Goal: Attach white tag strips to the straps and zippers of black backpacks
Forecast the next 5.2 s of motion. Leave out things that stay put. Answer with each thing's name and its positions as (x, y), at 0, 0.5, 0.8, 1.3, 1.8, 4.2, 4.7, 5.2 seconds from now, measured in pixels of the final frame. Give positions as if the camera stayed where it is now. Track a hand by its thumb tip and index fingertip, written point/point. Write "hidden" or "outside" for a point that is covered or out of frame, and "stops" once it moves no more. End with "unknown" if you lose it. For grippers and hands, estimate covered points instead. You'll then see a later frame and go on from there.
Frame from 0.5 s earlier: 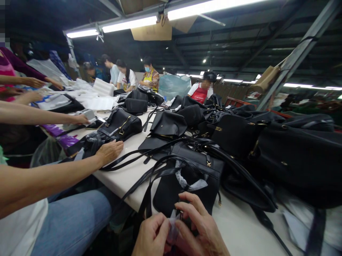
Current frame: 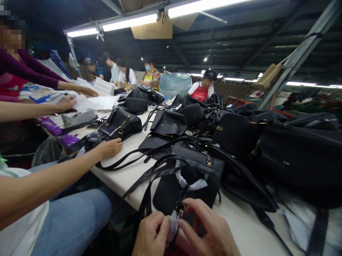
white paper strip: (173, 228) (176, 222) (176, 224) (177, 227) (176, 223) hidden hidden (184, 229)
left hand: (171, 215)/(170, 239) (173, 217)/(170, 240) (175, 222)/(174, 242) (175, 224)/(174, 245) (169, 227)/(179, 222) unknown
right hand: (181, 213)/(180, 208) (173, 225)/(177, 207) (176, 218)/(180, 204) (181, 212)/(183, 204) (182, 209)/(183, 204) outside outside (185, 230)/(189, 250)

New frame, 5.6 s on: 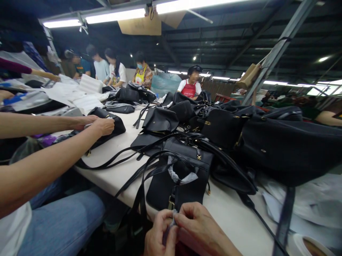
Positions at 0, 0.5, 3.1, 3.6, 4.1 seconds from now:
black backpack with wrapped handle: (180, 176) (180, 176) (180, 167) (181, 175) (181, 170)
white paper strip: (173, 220) (170, 227) hidden hidden hidden
left hand: (174, 224)/(174, 213) (172, 217)/(173, 220) (144, 171)/(134, 151) unknown
right hand: (175, 215)/(182, 230) (174, 220)/(177, 233) outside/(230, 11) (207, 108)/(213, 98) (200, 124)/(213, 118)

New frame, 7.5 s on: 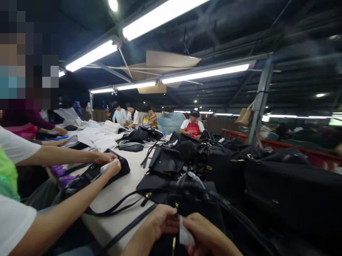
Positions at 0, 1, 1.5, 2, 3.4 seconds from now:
white paper strip: (185, 233) (175, 226) (176, 228) (176, 226) (177, 217)
left hand: (179, 214)/(178, 217) (175, 217)/(172, 214) (174, 220)/(171, 213) (175, 221)/(171, 214) (176, 219)/(176, 226)
right hand: (180, 218)/(184, 242) (181, 216)/(178, 222) stops

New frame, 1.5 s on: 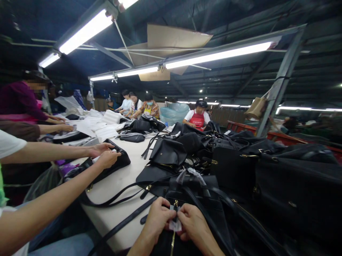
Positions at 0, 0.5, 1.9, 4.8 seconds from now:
white paper strip: (175, 223) (175, 221) (176, 212) (176, 217)
left hand: (173, 214)/(170, 207) (174, 215)/(170, 207) (175, 214)/(175, 221) (183, 210)/(178, 220)
right hand: (179, 212)/(177, 217) (183, 214)/(179, 218) (178, 211)/(177, 220) outside

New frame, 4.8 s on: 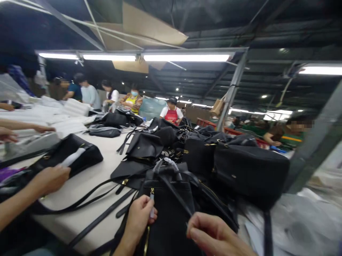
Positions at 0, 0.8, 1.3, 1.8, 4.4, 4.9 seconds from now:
left hand: (159, 196)/(154, 207) (154, 200)/(152, 201) (154, 195)/(152, 199) (151, 197)/(150, 197) unknown
right hand: (190, 232)/(195, 243) (156, 197)/(155, 203) (158, 202)/(155, 201) (160, 202)/(159, 201) outside (154, 199)/(155, 206)

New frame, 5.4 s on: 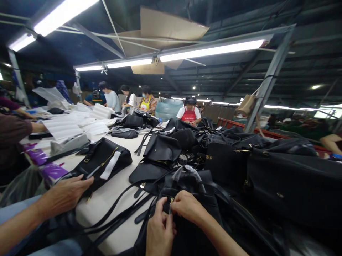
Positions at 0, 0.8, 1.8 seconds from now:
left hand: (171, 212)/(170, 204) (172, 208)/(172, 211) (170, 211)/(171, 209)

